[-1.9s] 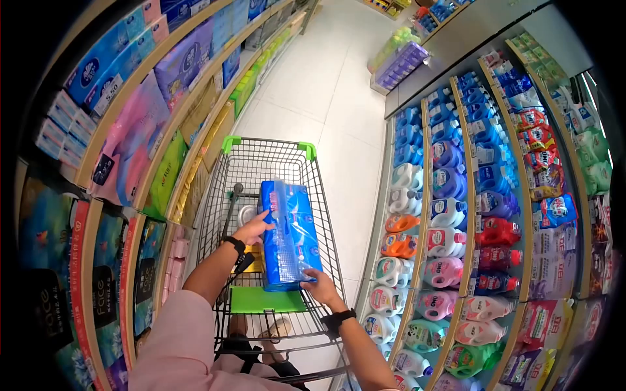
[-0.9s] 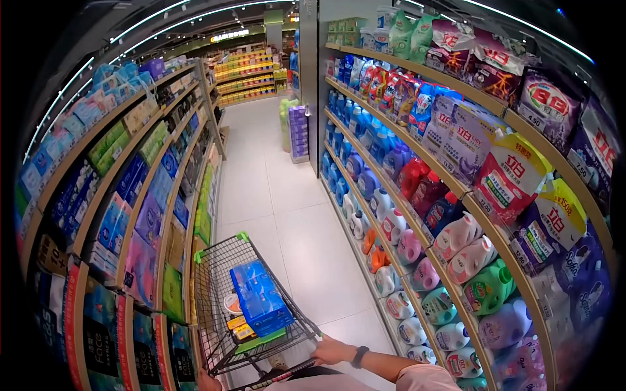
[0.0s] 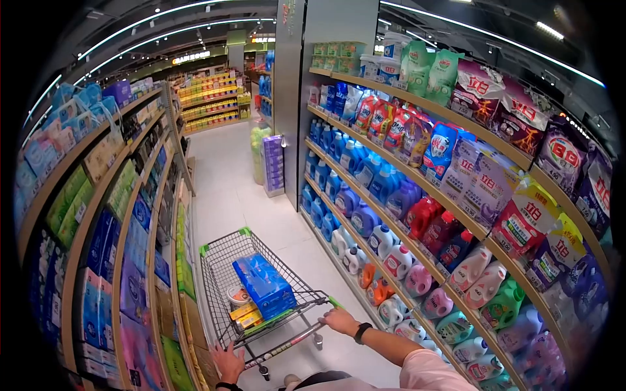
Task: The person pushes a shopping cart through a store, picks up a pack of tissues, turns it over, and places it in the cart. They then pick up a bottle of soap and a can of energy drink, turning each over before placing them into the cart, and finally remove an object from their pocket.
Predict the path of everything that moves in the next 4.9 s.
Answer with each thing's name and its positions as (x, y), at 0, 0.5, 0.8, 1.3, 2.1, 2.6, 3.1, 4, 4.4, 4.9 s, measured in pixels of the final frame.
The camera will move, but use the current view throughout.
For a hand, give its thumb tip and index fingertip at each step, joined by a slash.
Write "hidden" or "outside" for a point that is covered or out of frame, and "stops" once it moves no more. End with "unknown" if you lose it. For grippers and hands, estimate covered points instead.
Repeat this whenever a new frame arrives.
wire shopping cart with green corners: (254, 291) (249, 239) (249, 214) (241, 186) (233, 162) (238, 148) (234, 139) (237, 134) (237, 124) (237, 124)
left hand: (239, 352)/(227, 342) (248, 296)/(241, 298) (247, 267)/(238, 272) (238, 229)/(229, 235) (221, 197)/(217, 200) (245, 174)/(243, 176) (252, 162)/(253, 161) (254, 158)/(253, 159) (259, 142)/(259, 143) (276, 107)/(279, 104)
right hand: (328, 322)/(324, 322) (304, 268)/(303, 262) (293, 244)/(294, 237) (279, 213)/(280, 209) (257, 182)/(258, 180) (259, 167)/(255, 166) (286, 132)/(287, 132) (305, 90)/(314, 84) (303, 88)/(311, 82) (290, 89)/(299, 83)

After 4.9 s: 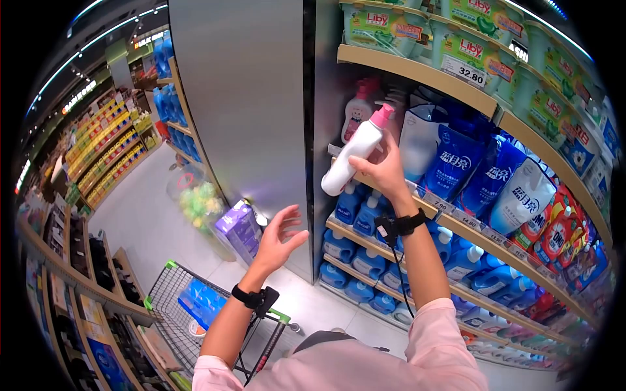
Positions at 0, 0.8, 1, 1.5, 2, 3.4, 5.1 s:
wire shopping cart with green corners: (203, 318) (203, 318) (203, 318) (203, 318) (203, 318) (198, 334) hidden
white soap bottle with pink pump: (356, 152) (345, 202) (344, 201) (344, 204) (335, 197) (246, 287) hidden
left hand: (306, 234)/(296, 209) (352, 240)/(316, 207) (355, 246)/(315, 207) (359, 254)/(317, 213) (316, 243)/(329, 208) (231, 376)/(229, 376) unknown
right hand: (352, 161)/(367, 127) (368, 219)/(347, 167) (370, 210)/(345, 162) (373, 208)/(344, 163) (374, 187)/(350, 159) (248, 289)/(241, 266) unknown

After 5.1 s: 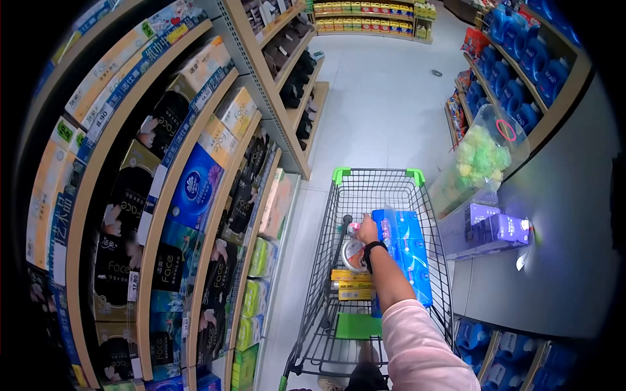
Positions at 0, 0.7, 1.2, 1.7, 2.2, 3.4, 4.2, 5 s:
wire shopping cart with green corners: hidden (370, 302) (396, 231) (401, 145) (393, 82) (397, 31) (419, 23) (442, 24)

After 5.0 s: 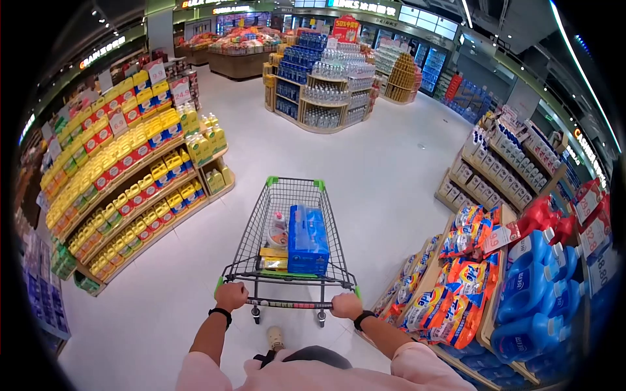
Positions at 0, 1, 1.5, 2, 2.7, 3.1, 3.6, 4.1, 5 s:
wire shopping cart with green corners: (293, 240) (336, 150) (348, 126) (364, 113) (379, 100) (389, 96) (399, 92) (406, 88) (415, 84)
left hand: (244, 290)/(241, 292) (295, 169)/(291, 173) (316, 134)/(313, 137) (335, 117)/(332, 119) (357, 101)/(354, 102) (369, 95)/(367, 97) (381, 91)/(379, 92) (393, 87)/(391, 88) (406, 84)/(404, 84)
right hand: (334, 308)/(340, 308) (349, 198)/(353, 199) (357, 159)/(359, 162) (369, 138)/(370, 141) (383, 119)/(384, 121) (392, 112)/(393, 114) (402, 105)/(403, 107) (411, 100)/(411, 102) (421, 94)/(422, 95)

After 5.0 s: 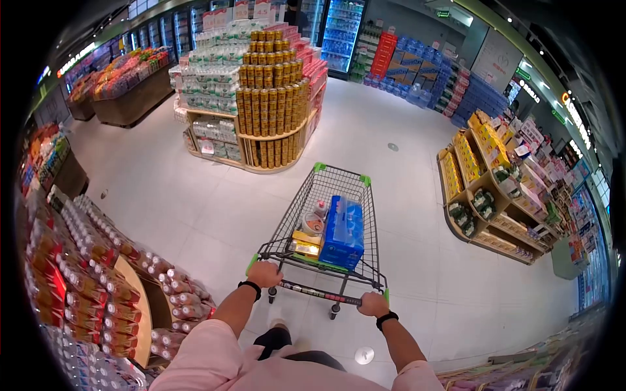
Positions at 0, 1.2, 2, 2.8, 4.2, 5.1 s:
wire shopping cart with green corners: (328, 231) (350, 115) (347, 99) (344, 90) (350, 95) (350, 95)
gold energy drink can: hidden (288, 97) (288, 97) (297, 48) (349, 47) (349, 45)
left hand: (280, 273)/(272, 275) (326, 123)/(322, 128) (336, 103)/(333, 107) (338, 97)/(336, 100) (343, 47)/(345, 47) (343, 41)/(349, 46)
right hand: (362, 306)/(365, 305) (375, 144)/(377, 146) (363, 104)/(364, 105) (296, 54)/(296, 48) (348, 49)/(350, 42) (350, 42)/(351, 41)

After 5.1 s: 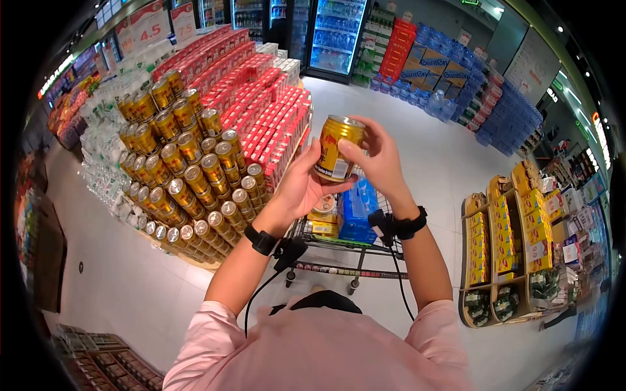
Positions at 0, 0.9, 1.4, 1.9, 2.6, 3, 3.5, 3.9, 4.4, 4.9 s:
wire shopping cart with green corners: (344, 215) (344, 215) (344, 215) (344, 215) (344, 215) (344, 215) (351, 201) (349, 196) (343, 194) (346, 192)
gold energy drink can: (338, 149) (330, 100) (313, 105) (316, 133) (321, 151) (349, 169) (350, 173) (325, 206) (323, 214) (325, 212)
left hand: (311, 137)/(337, 140) (299, 87)/(328, 98) (284, 110)/(321, 99) (286, 149)/(321, 137) (292, 147)/(334, 145) (318, 160)/(337, 165) (301, 259)/(304, 256) (302, 258)/(305, 256) (297, 258)/(300, 254) (295, 254)/(295, 253)
right hand: (341, 146)/(348, 120) (346, 67)/(321, 82) (338, 67)/(316, 80) (316, 91)/(310, 117) (334, 116)/(327, 134) (358, 178)/(359, 146) (349, 185)/(349, 163) (321, 207)/(328, 200) (322, 211)/(322, 208) (323, 208)/(325, 206)

